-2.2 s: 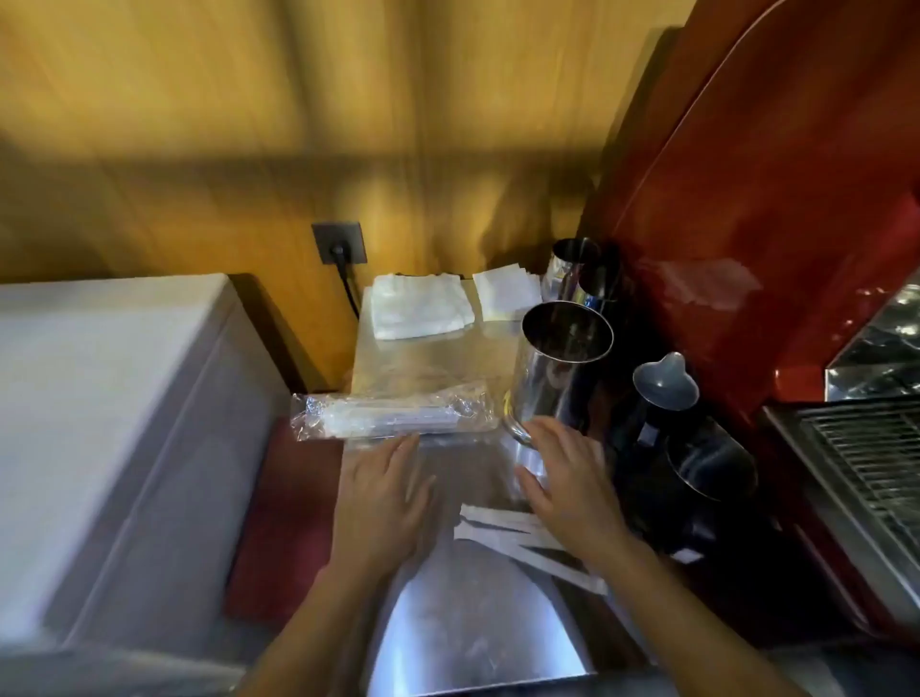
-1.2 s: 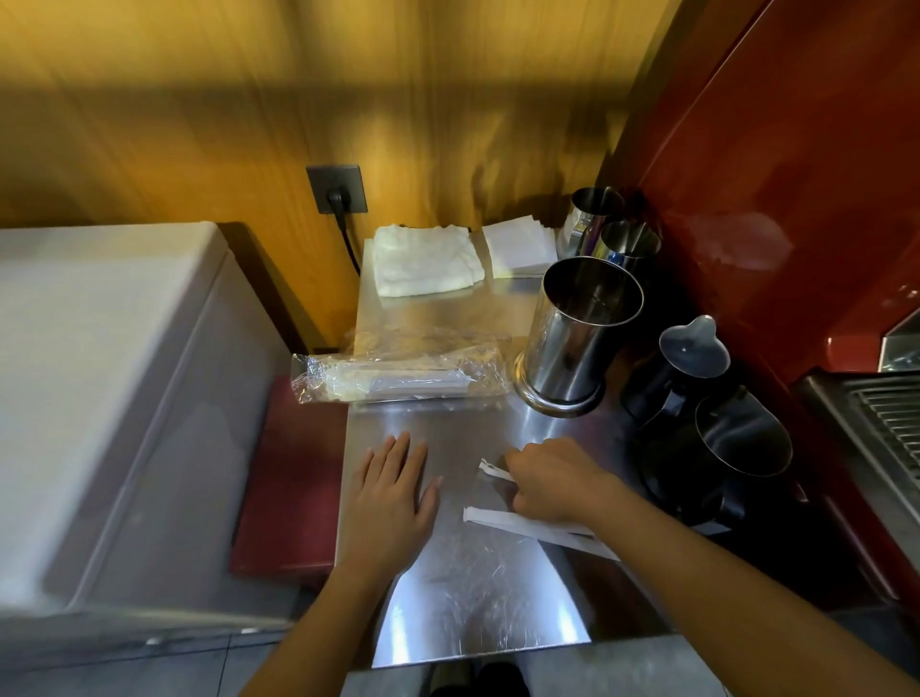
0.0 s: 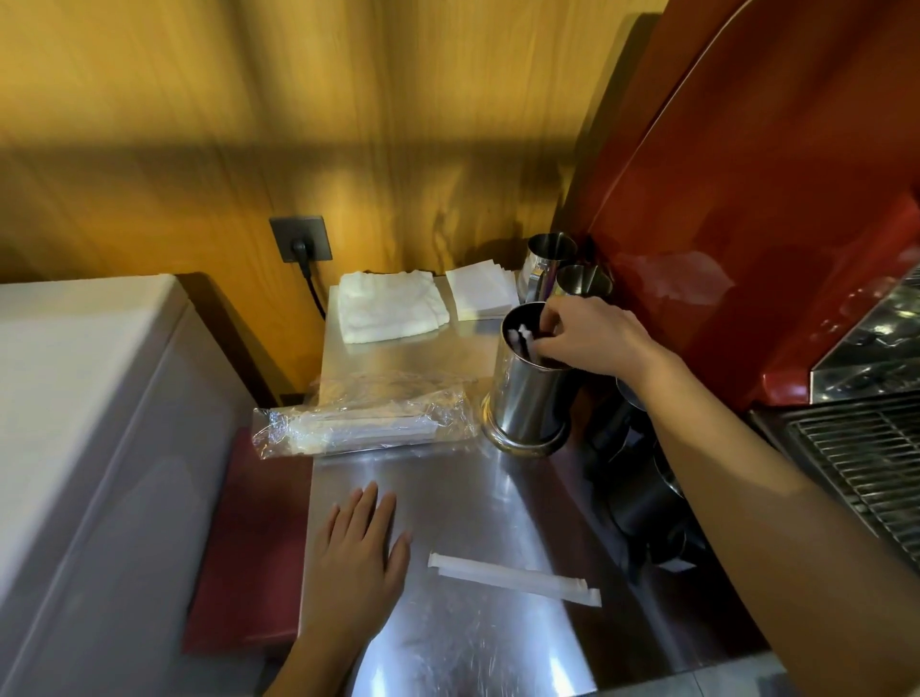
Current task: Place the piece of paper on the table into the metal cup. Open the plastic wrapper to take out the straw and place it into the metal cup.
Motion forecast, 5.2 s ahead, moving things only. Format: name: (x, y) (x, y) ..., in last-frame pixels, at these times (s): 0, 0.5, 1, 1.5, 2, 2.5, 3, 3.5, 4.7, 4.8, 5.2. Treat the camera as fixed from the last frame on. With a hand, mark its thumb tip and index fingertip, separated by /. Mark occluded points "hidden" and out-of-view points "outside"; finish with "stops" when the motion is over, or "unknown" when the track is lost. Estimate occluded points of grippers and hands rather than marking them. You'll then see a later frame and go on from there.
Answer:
white paper-wrapped straws: (513, 579) (513, 579) (465, 538) (512, 402) (553, 328) hidden hidden hidden hidden hidden hidden
clear plastic wrapper: (365, 423) (365, 423) (365, 423) (365, 423) (365, 423) (365, 423) (381, 414) (380, 435) (354, 434) (355, 435) (349, 440)
bundle of wrapped straws: (359, 430) (359, 430) (359, 430) (359, 430) (359, 430) (359, 430) (383, 418) (373, 438) (352, 470) (353, 467) (345, 480)
left hand: (404, 525)/(388, 513) (404, 524)/(387, 508) (405, 532)/(389, 504) (405, 522)/(387, 511) (402, 526)/(387, 516) (403, 537)/(395, 515) (377, 403)/(371, 386) (384, 441)/(384, 405) (383, 479)/(379, 455) (384, 495)/(374, 476) (384, 491)/(369, 459)
right hand: (534, 338)/(543, 330) (468, 486)/(476, 474) (482, 552)/(478, 531) (498, 378)/(509, 385) (552, 309)/(563, 327) (508, 289)/(511, 290) (413, 387)/(416, 385) (393, 423)/(401, 411) (382, 444)/(400, 434) (388, 438)/(397, 429) (394, 413)/(393, 413)

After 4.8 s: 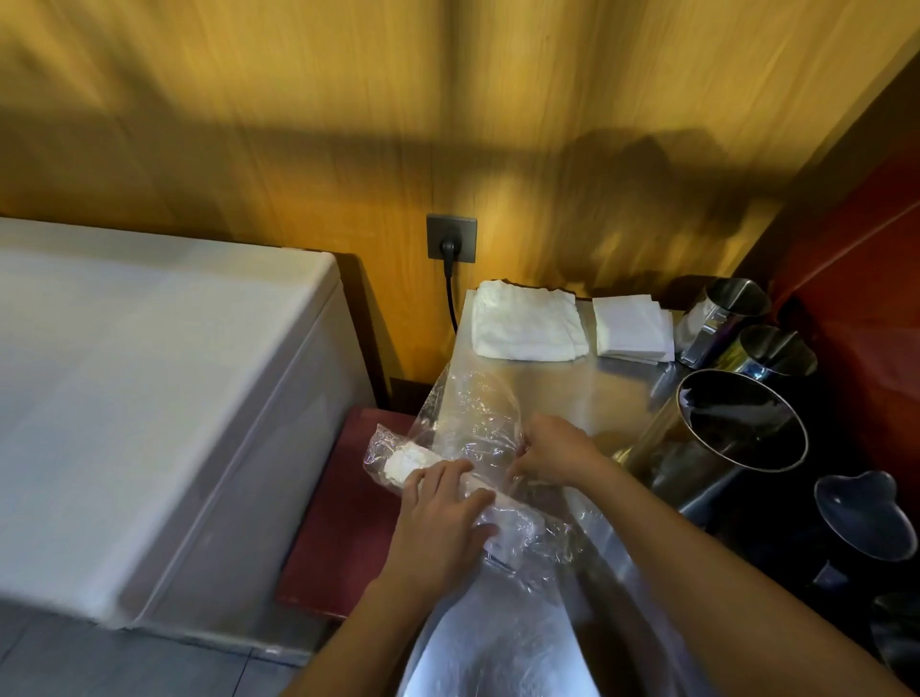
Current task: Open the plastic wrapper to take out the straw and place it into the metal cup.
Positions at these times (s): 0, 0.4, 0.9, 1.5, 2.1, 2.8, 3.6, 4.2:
clear plastic wrapper: (471, 457) (466, 464) (476, 478) (482, 449) (483, 444) (509, 277) (552, 351) (539, 289)
bundle of wrapped straws: (466, 493) (457, 507) (448, 541) (463, 520) (459, 508) (506, 428) (548, 466) (599, 462)
left hand: (494, 536)/(487, 511) (498, 535)/(486, 492) (495, 559)/(480, 540) (456, 395)/(426, 325) (411, 402)/(414, 400) (398, 267)/(378, 273) (695, 246)/(738, 206) (621, 15)/(619, 48)
right hand: (505, 471)/(516, 463) (517, 447)/(520, 450) (502, 448)/(526, 447) (500, 430)/(534, 434) (549, 411)/(604, 356) (638, 258)/(655, 252) (611, 273)/(620, 275) (623, 349)/(628, 347)

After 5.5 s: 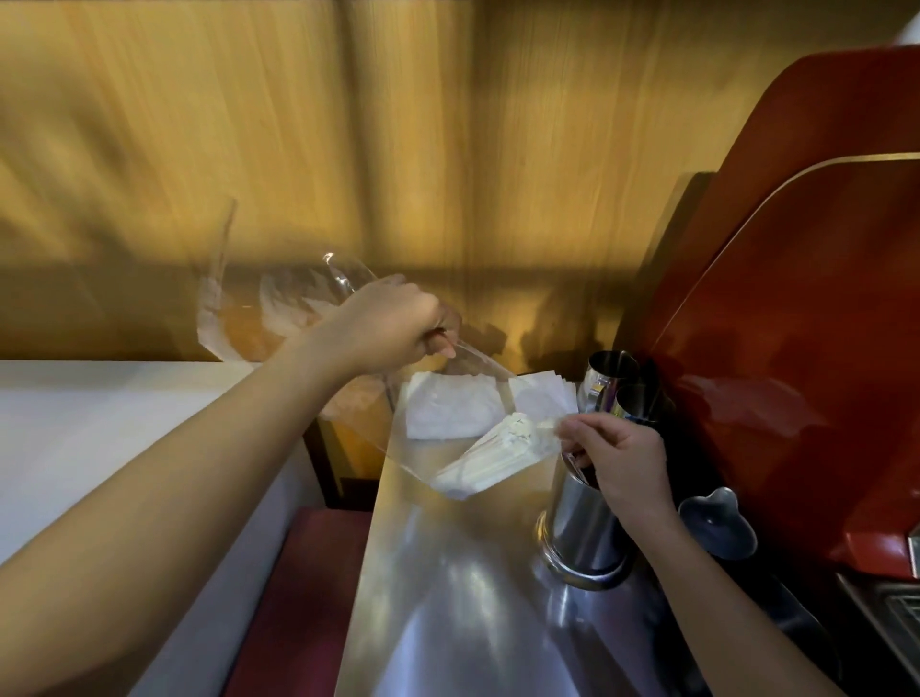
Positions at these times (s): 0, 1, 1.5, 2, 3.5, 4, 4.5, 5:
clear plastic wrapper: (395, 381) (395, 455) (393, 439) (433, 370) (736, 360) (802, 315) (728, 349) (720, 378)
bundle of wrapped straws: (496, 456) (449, 517) (441, 512) (457, 473) (781, 543) (864, 505) (783, 511) (772, 500)
left hand: (451, 339)/(446, 347) (371, 390)/(381, 397) (379, 369)/(391, 372) (480, 291)/(468, 301) (731, 216)/(721, 225) (757, 171)/(750, 184) (665, 255)/(660, 220) outside
right hand: (562, 422)/(553, 422) (536, 381)/(529, 394) (563, 383)/(554, 390) (630, 316)/(621, 325) outside outside outside outside

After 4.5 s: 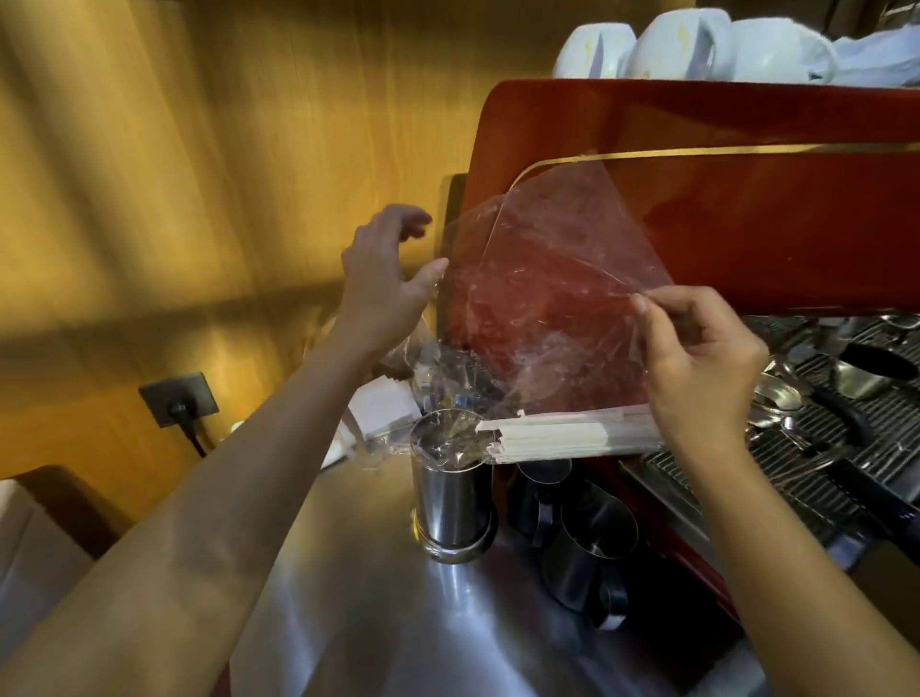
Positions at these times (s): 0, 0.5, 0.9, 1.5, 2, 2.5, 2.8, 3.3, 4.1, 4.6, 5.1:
clear plastic wrapper: (510, 323) (511, 348) (510, 333) (469, 330) (425, 338) (439, 337) (432, 351) (422, 328) (412, 330) (411, 296) (406, 269)
bundle of wrapped straws: (575, 434) (570, 430) (563, 422) (515, 400) (490, 399) (493, 399) (486, 401) (483, 382) (449, 442) stops
left hand: (445, 256)/(433, 226) (629, 277)/(690, 241) (601, 228)/(594, 236) (502, 207)/(494, 208) (438, 213)/(433, 215) (371, 313)/(312, 272) (359, 336)/(349, 341) (365, 349)/(363, 346) (365, 346)/(365, 353) (342, 353)/(324, 345) (336, 323)/(311, 317)
right hand: (642, 293)/(636, 292) (629, 284)/(626, 279) (621, 323)/(628, 312) (611, 307)/(616, 302) (572, 299)/(573, 303) (571, 284)/(568, 293) (549, 311)/(546, 315) (550, 288)/(543, 297) (511, 337)/(512, 340) (513, 334)/(507, 338) (514, 321)/(510, 325)

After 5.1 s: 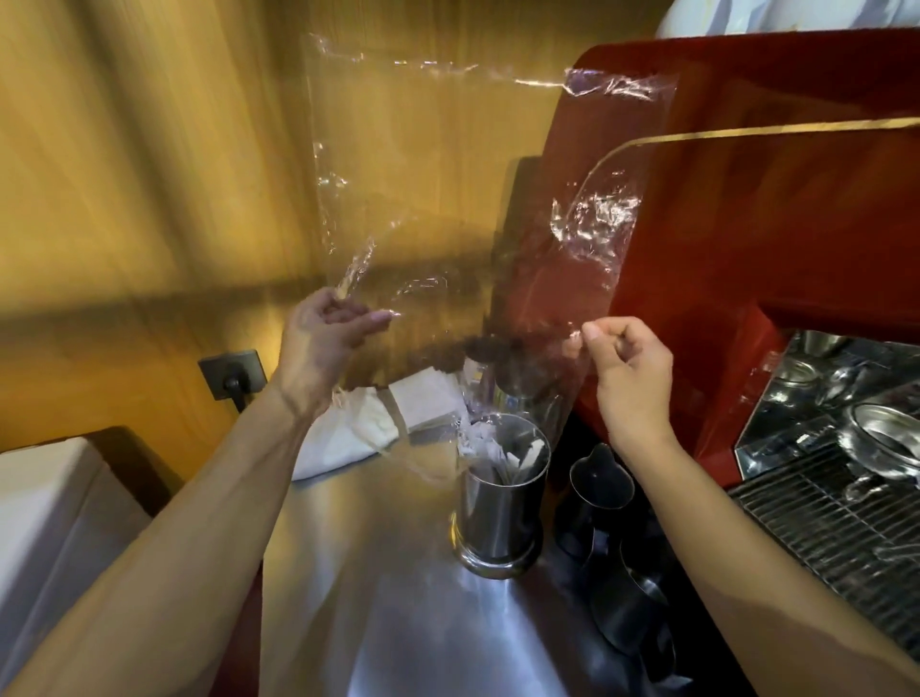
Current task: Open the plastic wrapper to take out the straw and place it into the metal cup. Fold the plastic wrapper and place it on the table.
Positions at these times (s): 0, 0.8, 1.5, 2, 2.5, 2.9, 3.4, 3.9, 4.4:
clear plastic wrapper: (467, 259) (399, 356) (354, 638) (390, 690) (383, 695) (380, 687) (386, 687) (380, 671) outside
left hand: (387, 313)/(362, 305) (286, 337)/(260, 353) (249, 660)/(219, 688) outside outside outside outside/(255, 693) (214, 680)/(242, 652) (252, 684)/(249, 631)
right hand: (585, 324)/(581, 329) (526, 319)/(523, 328) (441, 561)/(442, 569) (482, 604)/(487, 613) (471, 612)/(475, 621) (475, 623)/(480, 614) (488, 615)/(473, 607) (485, 589)/(468, 581) (472, 584)/(471, 582)

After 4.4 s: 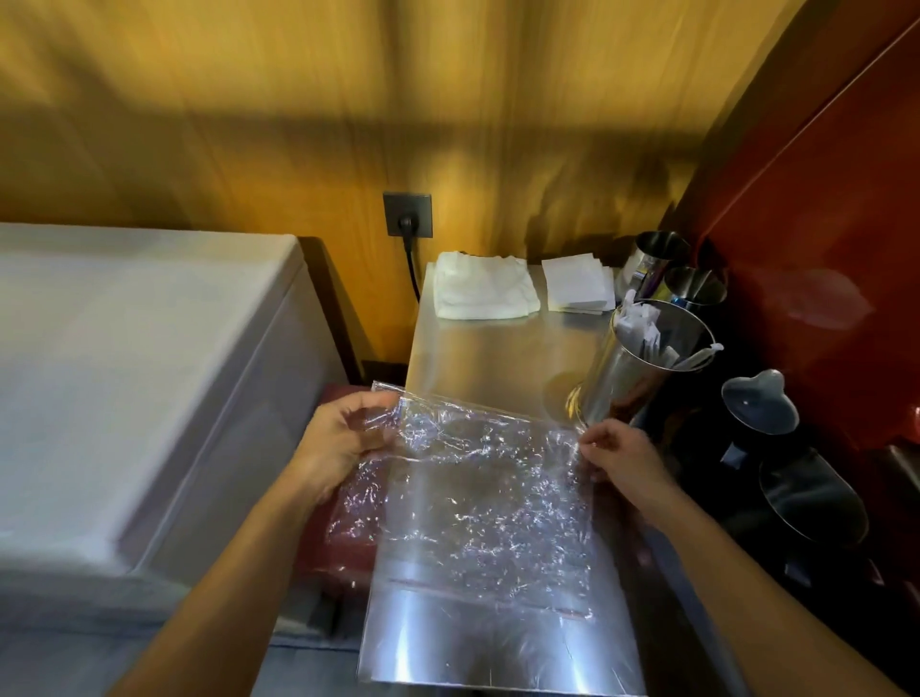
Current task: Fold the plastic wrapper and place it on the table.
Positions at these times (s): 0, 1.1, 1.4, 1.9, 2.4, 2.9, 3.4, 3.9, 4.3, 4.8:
clear plastic wrapper: (474, 503) (470, 436) (488, 441) (484, 437) (484, 458) (494, 470) (503, 563) (484, 554) (495, 519) (489, 469)
left hand: (395, 440)/(399, 403) (361, 384)/(433, 416) (438, 445)/(438, 448) (442, 458)/(434, 442) (430, 444)/(432, 438) (411, 457)/(426, 450) (407, 450)/(422, 445) (501, 489)/(491, 484) (497, 490)/(489, 482) (467, 443)/(460, 442)
right hand: (578, 448)/(579, 445) (531, 407)/(538, 405) (537, 417)/(548, 404) (540, 424)/(541, 413) (546, 444)/(546, 438) (568, 457)/(557, 444) (575, 486)/(565, 500) (544, 456)/(527, 437) (538, 452)/(541, 441) (521, 465)/(531, 457)

